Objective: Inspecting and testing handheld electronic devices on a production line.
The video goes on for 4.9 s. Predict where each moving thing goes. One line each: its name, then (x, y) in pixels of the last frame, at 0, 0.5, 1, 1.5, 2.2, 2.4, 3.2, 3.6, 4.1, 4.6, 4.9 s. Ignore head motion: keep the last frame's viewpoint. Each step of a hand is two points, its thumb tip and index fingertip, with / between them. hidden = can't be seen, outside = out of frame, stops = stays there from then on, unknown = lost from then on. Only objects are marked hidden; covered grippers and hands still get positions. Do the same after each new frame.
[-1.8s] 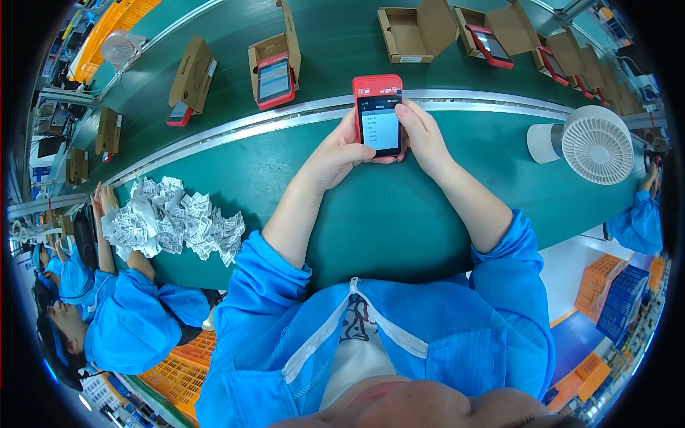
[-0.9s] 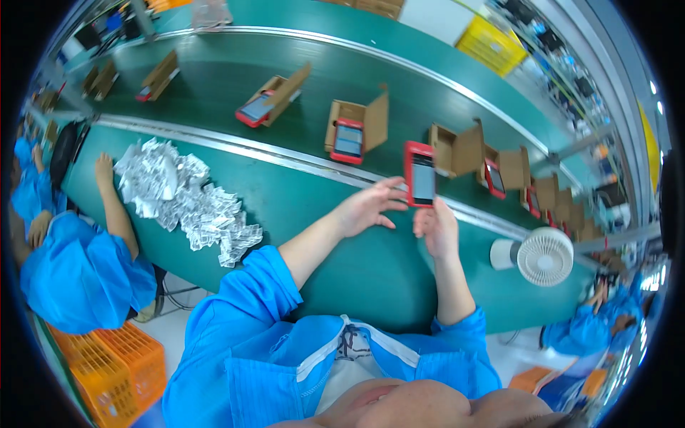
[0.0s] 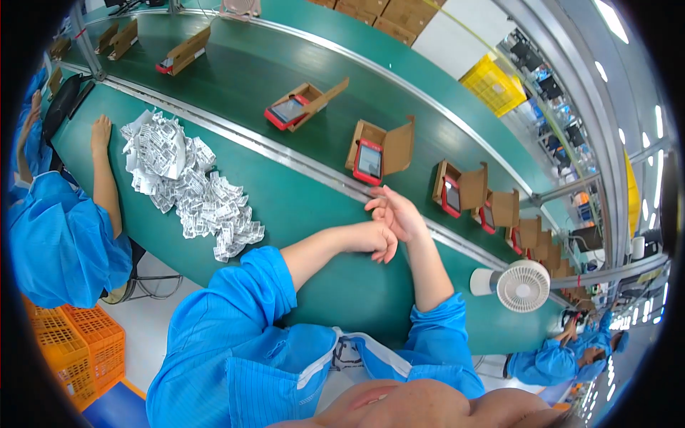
red handheld terminal: (368, 162) (372, 165) (394, 206) (393, 212) (393, 217) (393, 216) (388, 216) (385, 215) (384, 220) (379, 202) (386, 203)
left hand: (382, 253)/(388, 261) (387, 250)/(396, 257) (374, 185)/(402, 198) (387, 207)/(401, 199) (388, 239)/(399, 205) (390, 239)/(398, 205) (387, 240)/(398, 206) (389, 239)/(399, 205) (393, 245)/(400, 211) (387, 209)/(398, 193) (383, 198)/(400, 204)
right hand: (393, 187)/(375, 193) (393, 179)/(383, 186) (408, 229)/(396, 232) (413, 219)/(409, 208) (405, 223)/(398, 213) (403, 221)/(397, 215) (408, 222)/(398, 215) (401, 222)/(397, 214) (406, 222)/(394, 217) (411, 226)/(391, 228) (416, 225)/(399, 227)

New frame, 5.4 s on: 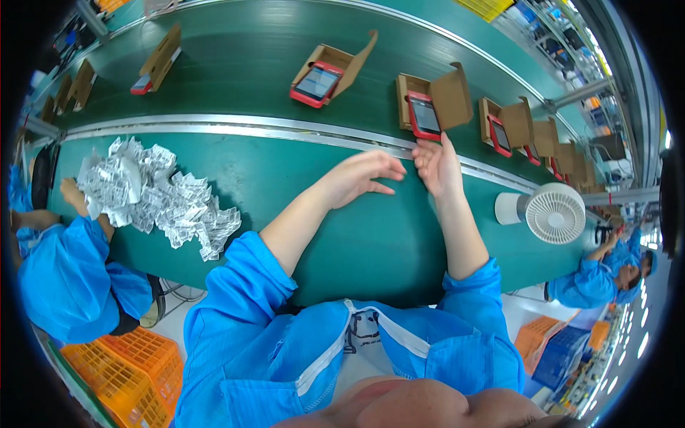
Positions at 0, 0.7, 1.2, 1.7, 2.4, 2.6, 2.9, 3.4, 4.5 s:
red handheld terminal: (424, 116) (479, 139) stops
red handheld terminal: (317, 83) (320, 89) (385, 134) (413, 160) (411, 162) (412, 163) (415, 162) (415, 161) (408, 143)
left hand: (391, 164)/(402, 172) (398, 215)/(384, 228) (340, 125)/(385, 133) (378, 183)/(391, 147) (383, 196)/(385, 148) (382, 195)/(384, 148) (381, 196)/(384, 148) (385, 193)/(384, 147) (367, 148)/(382, 132)
right hand: (446, 133)/(423, 142) (339, 98)/(330, 112) (402, 163)/(387, 171) (408, 161)/(392, 146) (393, 167)/(384, 148) (396, 165)/(384, 148) (397, 164)/(385, 148) (392, 168)/(384, 148) (414, 152)/(389, 157)

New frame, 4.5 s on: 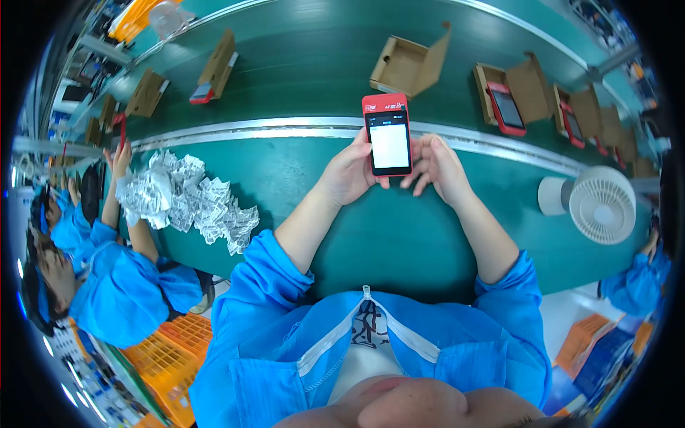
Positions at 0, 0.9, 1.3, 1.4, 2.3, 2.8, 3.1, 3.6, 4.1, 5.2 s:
red handheld terminal: (387, 135) (392, 81) (351, 103) stops
left hand: (373, 140)/(398, 119) (385, 129)/(407, 127) (384, 130)/(405, 122) (382, 136)/(406, 125) (407, 161)/(414, 174) (403, 159)/(411, 171) stops
right hand: (438, 138)/(415, 146) (469, 85)/(456, 96) (461, 112)/(438, 131) (412, 144)/(404, 169) (389, 170)/(391, 185) (385, 168)/(391, 186) (382, 171)/(388, 187) (383, 172)/(388, 186) (384, 173)/(388, 187) (377, 177)/(384, 185)

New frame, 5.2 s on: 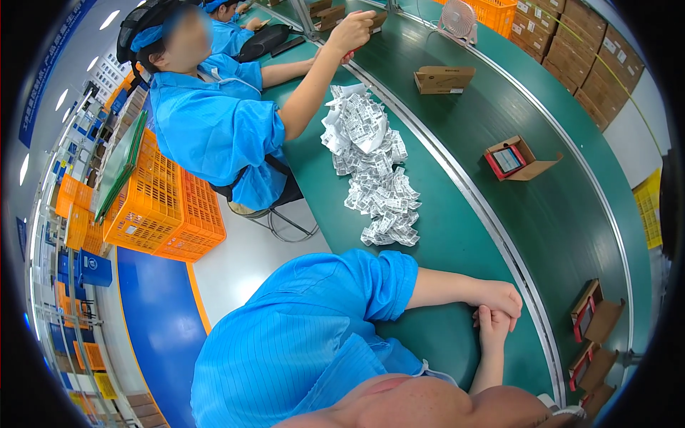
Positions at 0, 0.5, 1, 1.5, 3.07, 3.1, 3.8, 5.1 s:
red handheld terminal: (505, 160) (505, 160) (505, 160) (505, 160) (537, 187) (538, 189) (554, 264) (552, 294)
left hand: (520, 314)/(511, 323) (518, 314)/(511, 321) (519, 310)/(511, 321) (516, 310)/(509, 320) (504, 323)/(491, 318) (505, 322)/(491, 318) (513, 231)/(534, 250) (506, 298)/(524, 276)
right hand: (487, 304)/(481, 312) (482, 304)/(481, 308) (486, 302)/(479, 309) (476, 302)/(476, 303) (524, 201)/(512, 201) (525, 201)/(514, 201) (526, 290)/(516, 286) (524, 290)/(524, 276)

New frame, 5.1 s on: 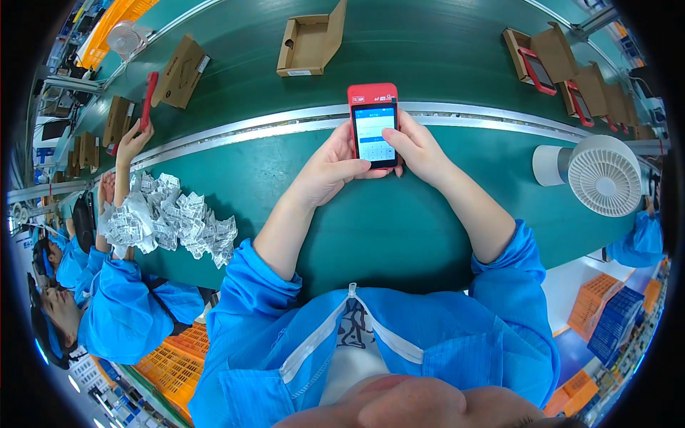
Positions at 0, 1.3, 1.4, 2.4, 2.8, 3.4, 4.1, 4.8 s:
red handheld terminal: (375, 127) (372, 128) (372, 128) (373, 127) (373, 130) (334, 114) (351, 73) (291, 115)
left hand: (376, 162)/(376, 116) (378, 164)/(373, 115) (378, 165)/(374, 115) (376, 165)/(376, 118) (378, 166)/(375, 116) (339, 131)/(354, 99) (372, 111)/(396, 102) (397, 138)/(413, 138)
right hand: (389, 128)/(378, 114) (387, 123)/(376, 117) (387, 122)/(376, 118) (383, 137)/(379, 120) (390, 121)/(377, 121) (402, 116)/(387, 131) (432, 56)/(421, 70) (400, 155)/(397, 163)

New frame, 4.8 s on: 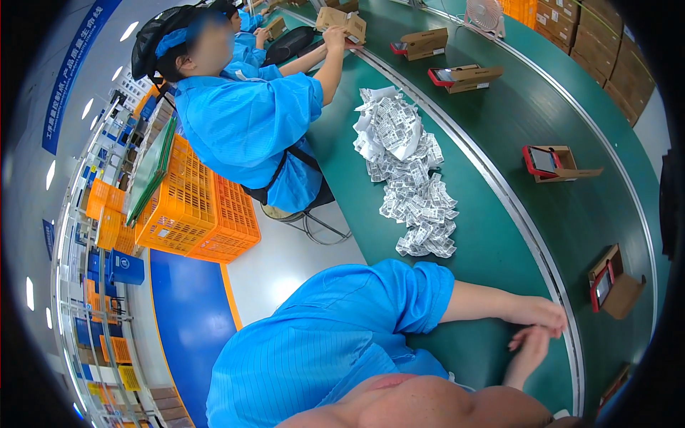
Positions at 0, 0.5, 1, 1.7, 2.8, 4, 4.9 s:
red handheld terminal: (542, 162) (542, 162) (542, 162) (542, 162) (542, 162) (564, 285) (579, 303)
left hand: (561, 327)/(559, 333) (543, 343)/(536, 352) (544, 342)/(537, 351) (543, 341)/(535, 350) (539, 348)/(535, 344) (568, 262)/(578, 298) (549, 307)/(571, 287)
right hand: (539, 329)/(530, 330) (518, 328)/(514, 326) (519, 329)/(514, 326) (517, 328)/(512, 326) (563, 201)/(551, 200) (572, 320)/(564, 303) (568, 311)/(563, 296)

